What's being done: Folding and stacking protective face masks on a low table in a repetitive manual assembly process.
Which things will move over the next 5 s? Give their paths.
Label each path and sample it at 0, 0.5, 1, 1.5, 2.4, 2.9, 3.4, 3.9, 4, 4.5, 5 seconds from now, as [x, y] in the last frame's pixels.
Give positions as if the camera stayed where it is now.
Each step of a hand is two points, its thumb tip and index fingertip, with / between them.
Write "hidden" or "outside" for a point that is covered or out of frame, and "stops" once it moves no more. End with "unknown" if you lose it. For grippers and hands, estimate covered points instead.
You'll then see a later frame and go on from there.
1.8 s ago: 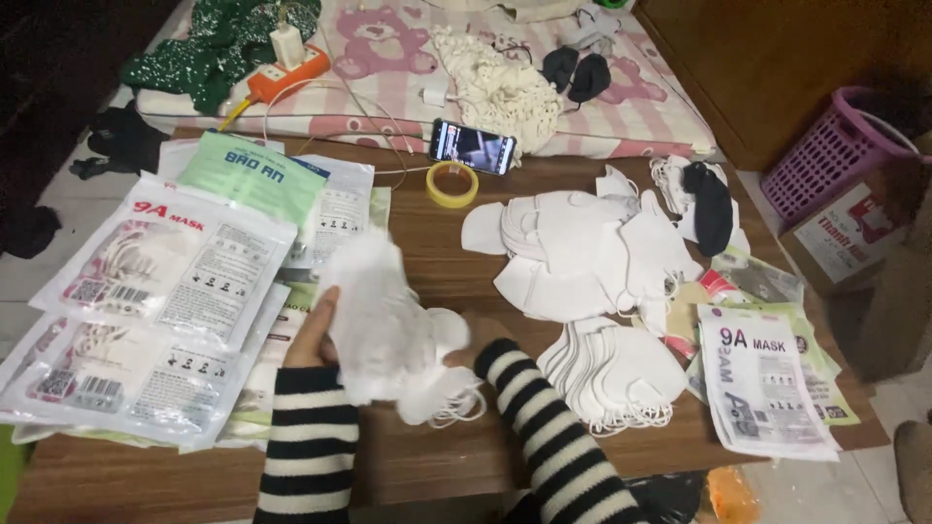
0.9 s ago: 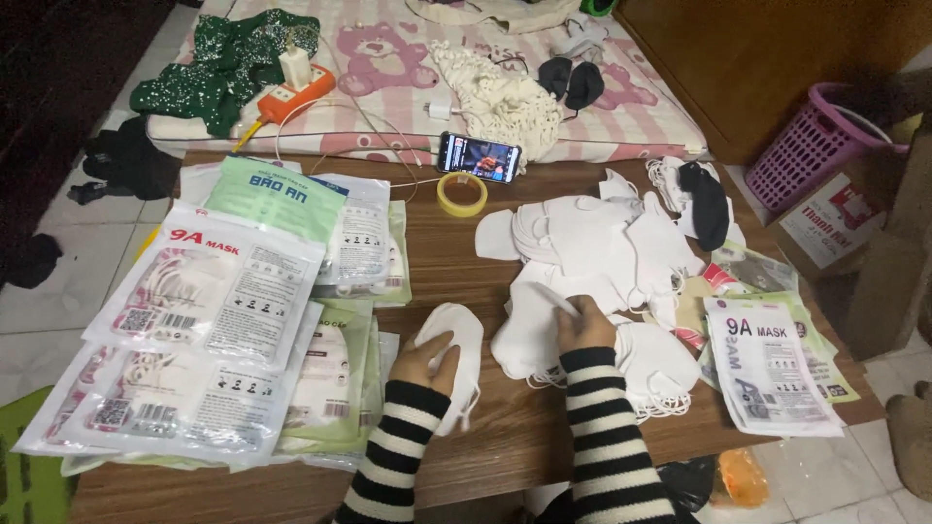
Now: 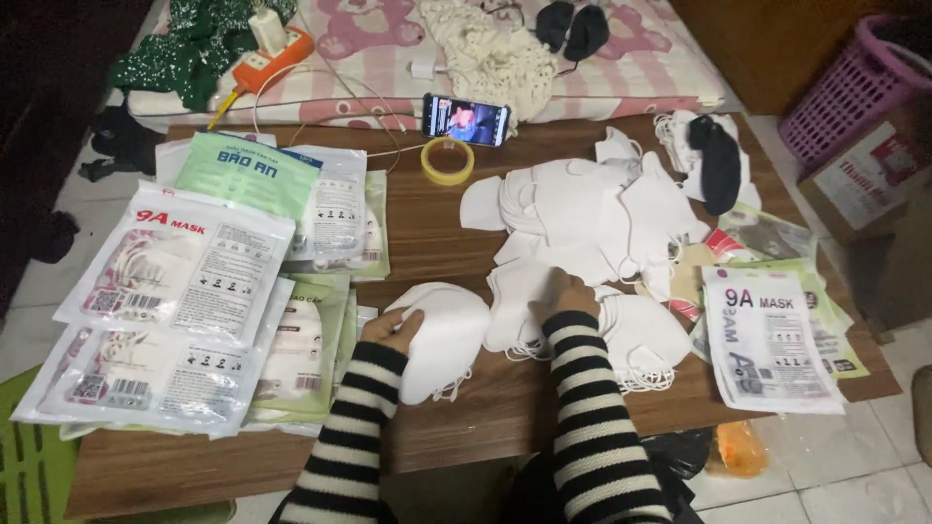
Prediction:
white face mask: hidden [518, 296] [465, 319] [454, 339] [439, 335] [449, 331] [446, 337] hidden hidden hidden hidden
white face mask: hidden hidden hidden hidden hidden hidden hidden hidden hidden [520, 308] [481, 317]
left hand: [413, 312]/[413, 310] [404, 305]/[409, 297] [416, 303]/[425, 307] [412, 305]/[424, 311] [415, 301]/[420, 327] [420, 305]/[425, 327] [426, 311]/[417, 288] [418, 306]/[415, 306] [417, 303]/[419, 315] [410, 315]/[423, 301] [418, 305]/[413, 300]
right hand: [534, 303]/[554, 274] [545, 281]/[551, 275] [487, 299]/[493, 285] [484, 302]/[488, 289] [465, 290]/[470, 293] [483, 293]/[488, 290] [471, 297]/[474, 291] [531, 310]/[549, 278] [532, 312]/[551, 278] [542, 308]/[558, 279] [498, 293]/[504, 283]

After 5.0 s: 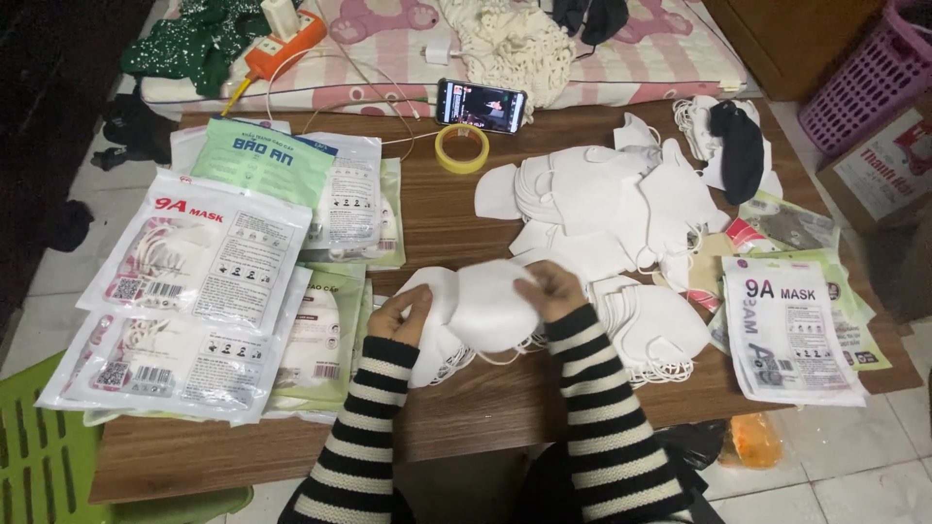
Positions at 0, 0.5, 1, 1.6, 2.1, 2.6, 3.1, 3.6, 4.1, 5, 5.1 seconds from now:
stack of white face masks: [434, 323] [454, 325] [451, 332] stops
white face mask: hidden hidden [529, 295] [463, 326] [456, 327] hidden hidden hidden hidden hidden hidden
left hand: [429, 294]/[424, 288] [421, 298]/[426, 294] [431, 304]/[431, 300] [418, 297]/[425, 291] [417, 297]/[422, 296] stops
right hand: [511, 281]/[516, 271] [535, 278]/[544, 261] [554, 278]/[563, 264] [481, 292]/[485, 288] [470, 295]/[478, 297] [536, 286]/[548, 259] [559, 287]/[568, 267] [556, 280]/[569, 258] [548, 290]/[567, 265] [564, 262]/[563, 257] [570, 256]/[566, 253]

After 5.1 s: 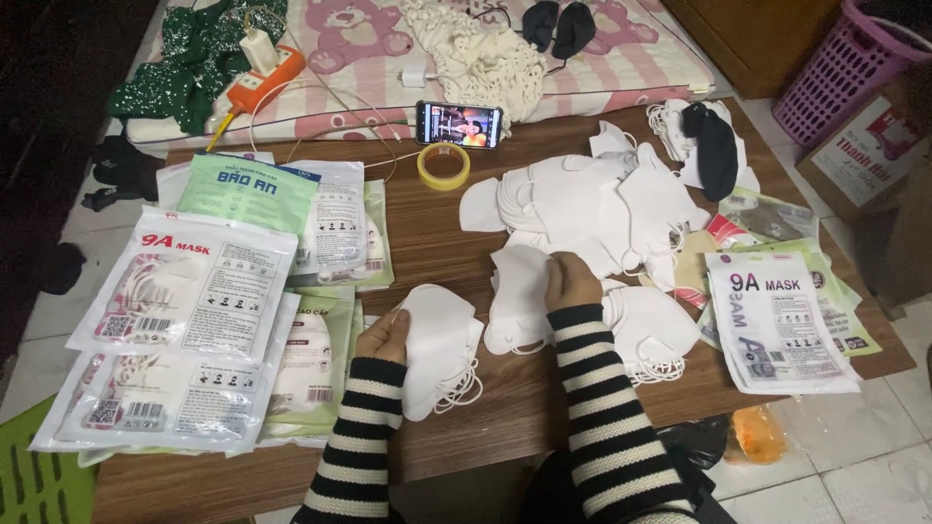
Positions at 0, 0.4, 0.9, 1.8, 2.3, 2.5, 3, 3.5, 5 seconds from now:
white face mask: [520, 294] [459, 332] hidden hidden hidden hidden hidden hidden hidden
white face mask: hidden hidden hidden [523, 297] [467, 318] [470, 318] [450, 338] hidden hidden
right hand: [555, 262]/[551, 259] [495, 286]/[488, 286] [512, 283]/[513, 272] [552, 271]/[558, 261] [498, 288]/[496, 285] [496, 291]/[496, 287] [479, 297]/[486, 290] [540, 298]/[555, 264] [511, 292]/[519, 273]

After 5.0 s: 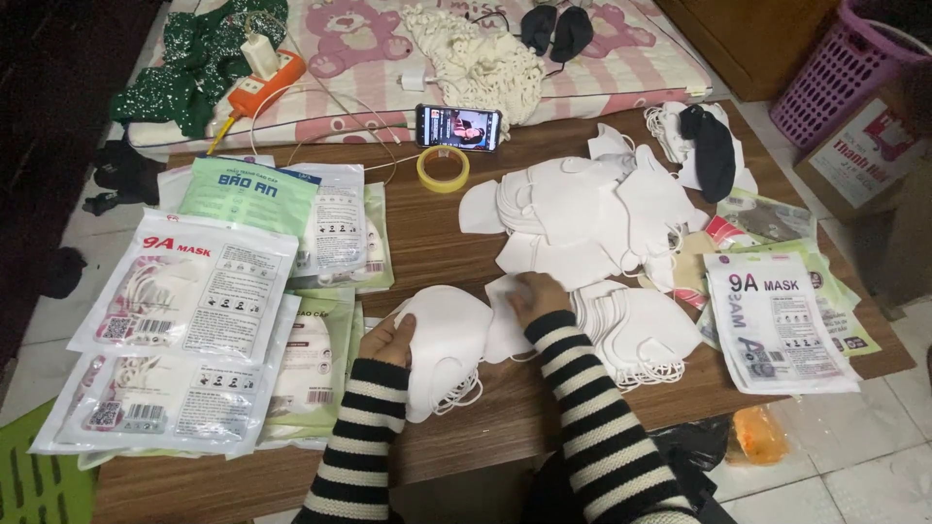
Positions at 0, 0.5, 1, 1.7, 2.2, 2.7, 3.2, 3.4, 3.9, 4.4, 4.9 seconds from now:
stack of white face masks: [444, 346] [446, 344] [442, 347] [451, 357] [434, 350] [434, 350] [437, 356] [432, 351] [302, 353] [402, 335] [414, 348]
bunch of white face masks: hidden hidden hidden hidden hidden hidden hidden hidden [458, 421] [554, 441] [509, 448]
white face mask: hidden [509, 313] [511, 319] [467, 340] hidden hidden hidden hidden hidden hidden hidden
white face mask: hidden hidden hidden hidden [502, 308] [534, 271] [440, 343] [431, 338] hidden hidden hidden
left hand: [417, 308]/[413, 307] [414, 310]/[413, 307] [411, 329]/[405, 292] [415, 328]/[407, 322] [400, 320]/[401, 318] [395, 321]/[398, 319] [398, 312]/[398, 309] [388, 310]/[377, 311] [364, 312]/[344, 292] [363, 331]/[356, 306] [401, 328]/[396, 315]
right hand: [510, 296]/[518, 277] [534, 299]/[539, 281] [535, 314]/[542, 291] [494, 310]/[494, 298] [517, 299]/[546, 280] [563, 254]/[575, 241] [448, 321]/[455, 307] [452, 303]/[459, 291] [430, 349]/[460, 293] [532, 311]/[542, 264] [541, 305]/[547, 291]

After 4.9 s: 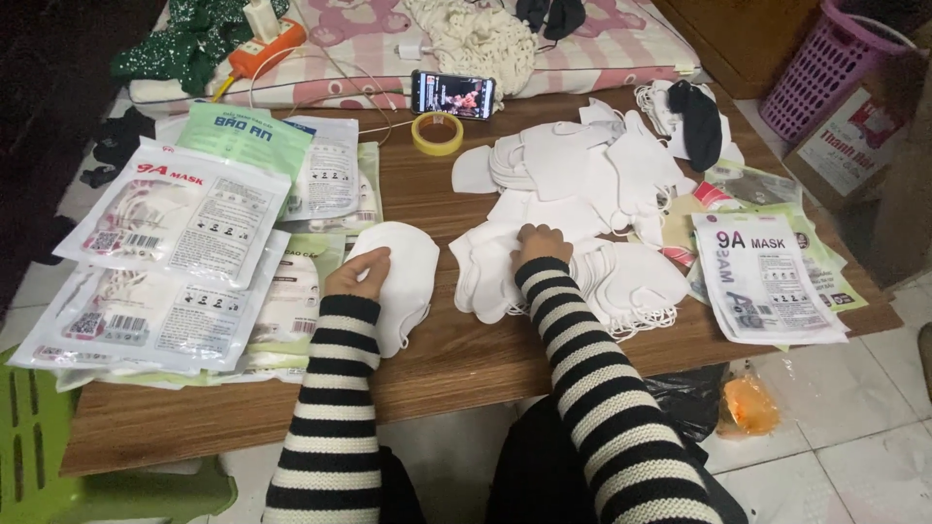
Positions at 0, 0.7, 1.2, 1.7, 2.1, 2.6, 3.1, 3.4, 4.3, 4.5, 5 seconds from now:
stack of white face masks: [398, 279] [414, 293] [406, 280] [403, 279] [401, 278] [400, 277] [407, 287] [415, 287] [399, 273] stops
white face mask: hidden hidden hidden hidden [494, 271] [478, 297] [443, 290] [427, 289] hidden hidden hidden
left hand: [385, 257]/[381, 248] [393, 259]/[394, 262] [387, 259]/[391, 261] [385, 261]/[390, 262] [384, 261]/[389, 262] [381, 259]/[387, 261] [395, 263]/[398, 264] [395, 260]/[402, 261] [380, 252]/[383, 253] stops
right hand: [518, 252]/[524, 240] [442, 255]/[446, 248] [494, 260]/[518, 229] [493, 258]/[524, 228] [512, 245]/[536, 219] [487, 270]/[501, 254] [458, 258]/[462, 255] [441, 260]/[446, 261] [501, 263]/[523, 247] [501, 262]/[525, 243] [498, 265]/[530, 245]

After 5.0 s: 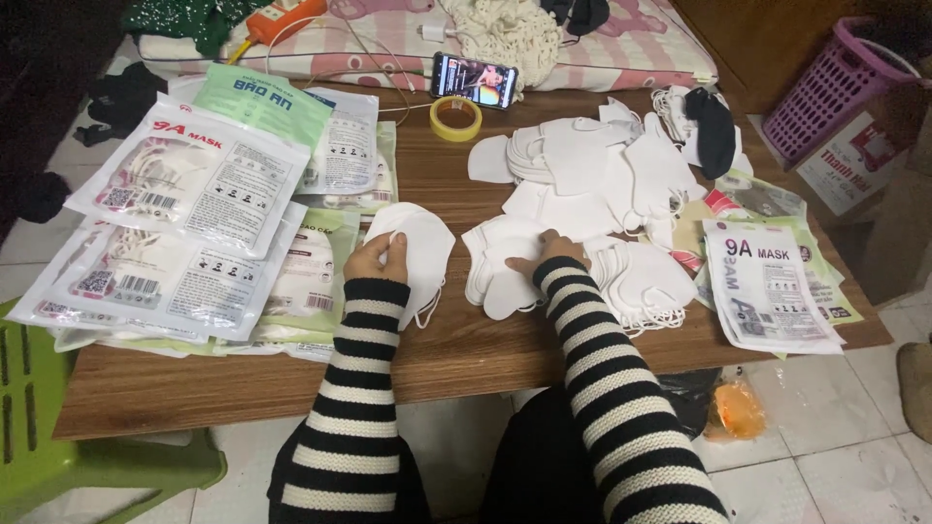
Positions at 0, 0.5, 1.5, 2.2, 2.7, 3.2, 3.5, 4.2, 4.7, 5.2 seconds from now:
white face mask: [505, 268] [481, 273] hidden hidden hidden hidden hidden hidden hidden hidden
white face mask: hidden hidden hidden hidden hidden [500, 258] [498, 237] [430, 268] hidden hidden
right hand: [511, 257]/[544, 240] [488, 252]/[498, 238] [494, 240]/[509, 234] [506, 255]/[550, 222] [535, 247]/[556, 221] [533, 253]/[542, 245] [526, 226]/[534, 219] [473, 242]/[479, 234] [509, 255]/[545, 228] [534, 240]/[540, 234]

